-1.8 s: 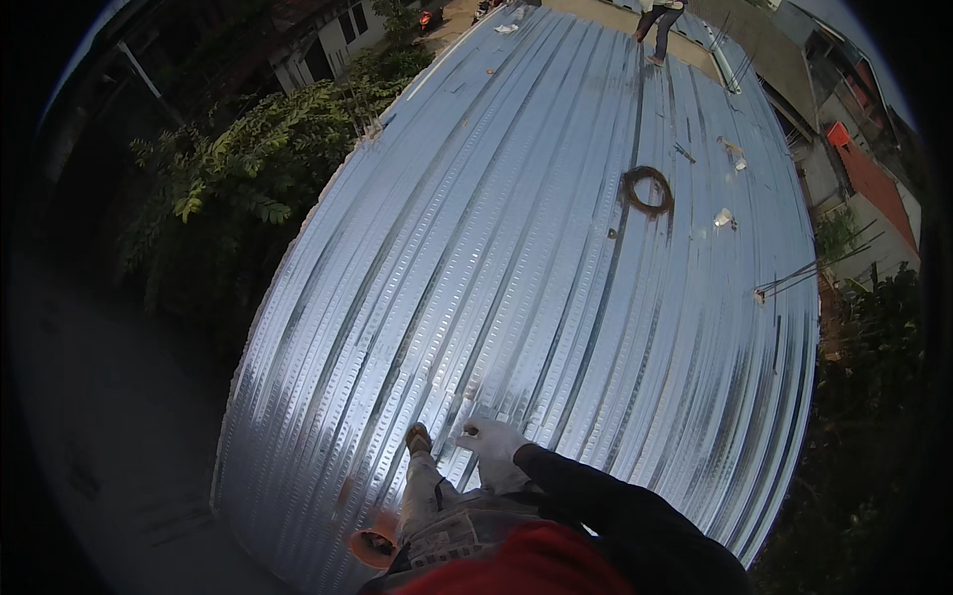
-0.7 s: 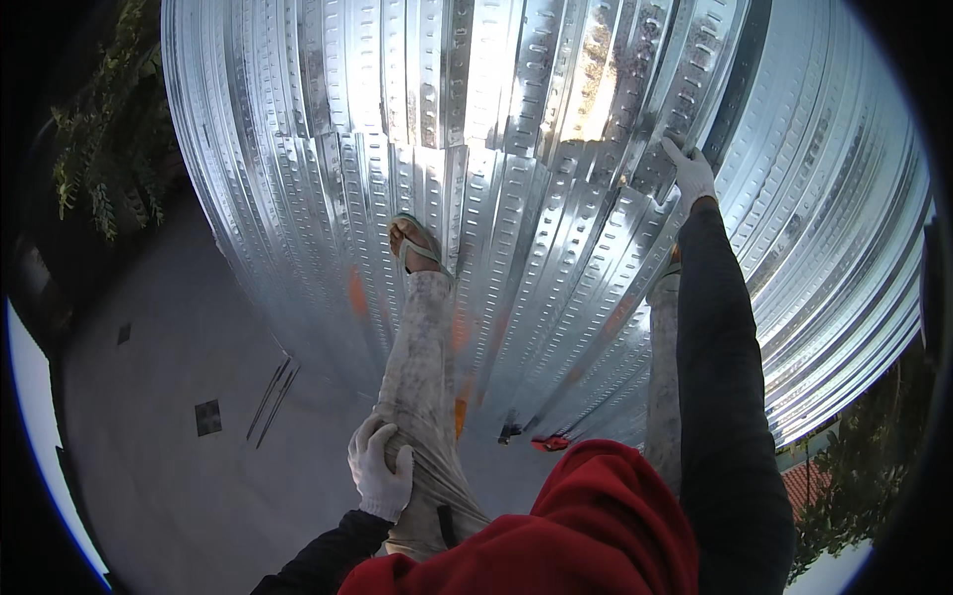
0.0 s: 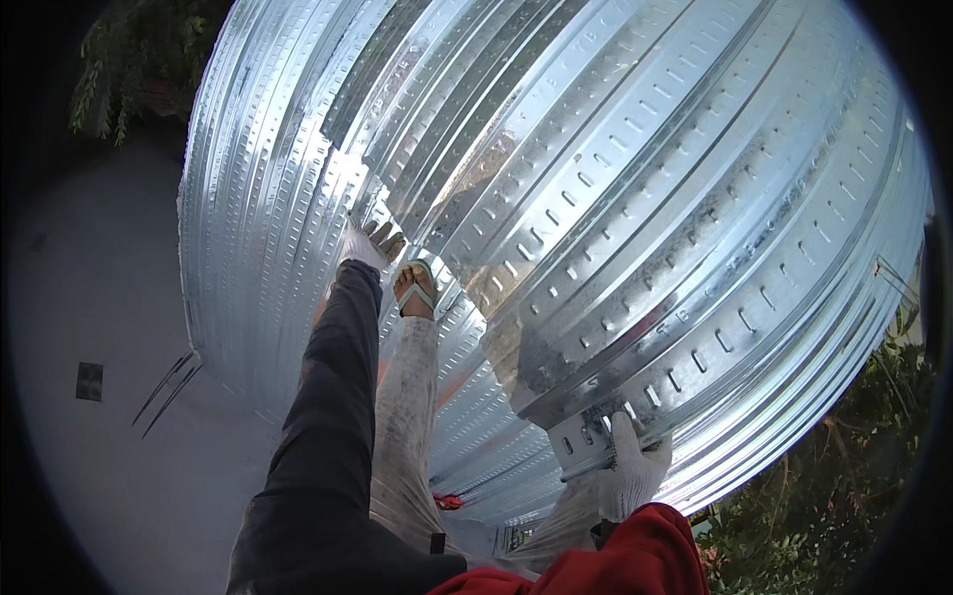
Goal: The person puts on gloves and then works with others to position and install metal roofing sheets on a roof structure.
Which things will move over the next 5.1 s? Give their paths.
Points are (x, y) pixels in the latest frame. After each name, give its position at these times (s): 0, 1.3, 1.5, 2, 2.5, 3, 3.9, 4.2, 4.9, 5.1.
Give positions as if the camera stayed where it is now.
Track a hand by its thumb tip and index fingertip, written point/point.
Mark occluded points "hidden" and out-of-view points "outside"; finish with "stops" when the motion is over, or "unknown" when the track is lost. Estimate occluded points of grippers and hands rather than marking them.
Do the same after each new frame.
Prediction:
long corrugated metal roofing sheet: (625, 193) outside hidden hidden hidden hidden hidden hidden hidden hidden
left hand: (349, 214)/(375, 221) (216, 217)/(237, 207) (197, 225)/(218, 210) (116, 207)/(125, 201) (90, 198)/(108, 176) (74, 144)/(95, 126) unknown
right hand: (625, 412)/(633, 408) outside outside outside outside outside (436, 533)/(426, 522) (477, 532)/(465, 521) (607, 534)/(558, 526) (657, 447)/(583, 468)

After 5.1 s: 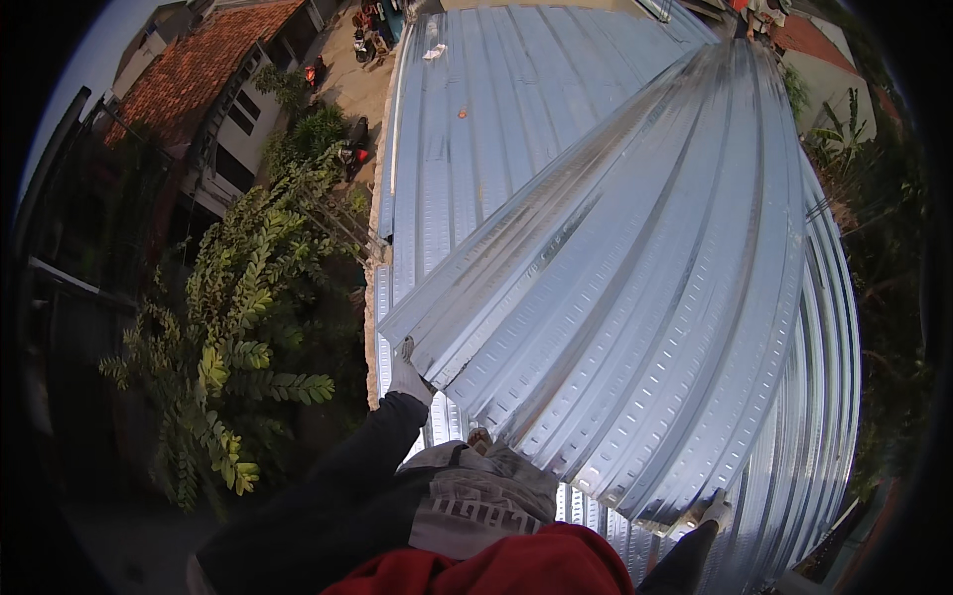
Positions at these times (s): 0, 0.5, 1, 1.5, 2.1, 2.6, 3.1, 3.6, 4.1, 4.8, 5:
long corrugated metal roofing sheet: (643, 283) (628, 198) (617, 160) (626, 163) (626, 159) (626, 144) (637, 140) (616, 124) (607, 114) (618, 110) (638, 96)
left hand: (411, 338)/(431, 331) (393, 280)/(406, 284) (383, 244)/(390, 245) (396, 254)/(402, 257) (407, 236)/(409, 241) (414, 194)/(420, 200) (403, 177)/(413, 184) (407, 178)/(411, 178) (404, 171)/(406, 171) (429, 139)/(435, 137) (463, 129)/(461, 130)
right hand: (723, 490)/(717, 505) (716, 444)/(712, 461) (699, 406)/(696, 421) (701, 413)/(700, 427) (693, 419)/(700, 437) (707, 400)/(708, 420) (684, 391)/(682, 410) (684, 359)/(685, 377) (674, 348)/(676, 364) (686, 318)/(686, 334) (700, 291)/(701, 305)

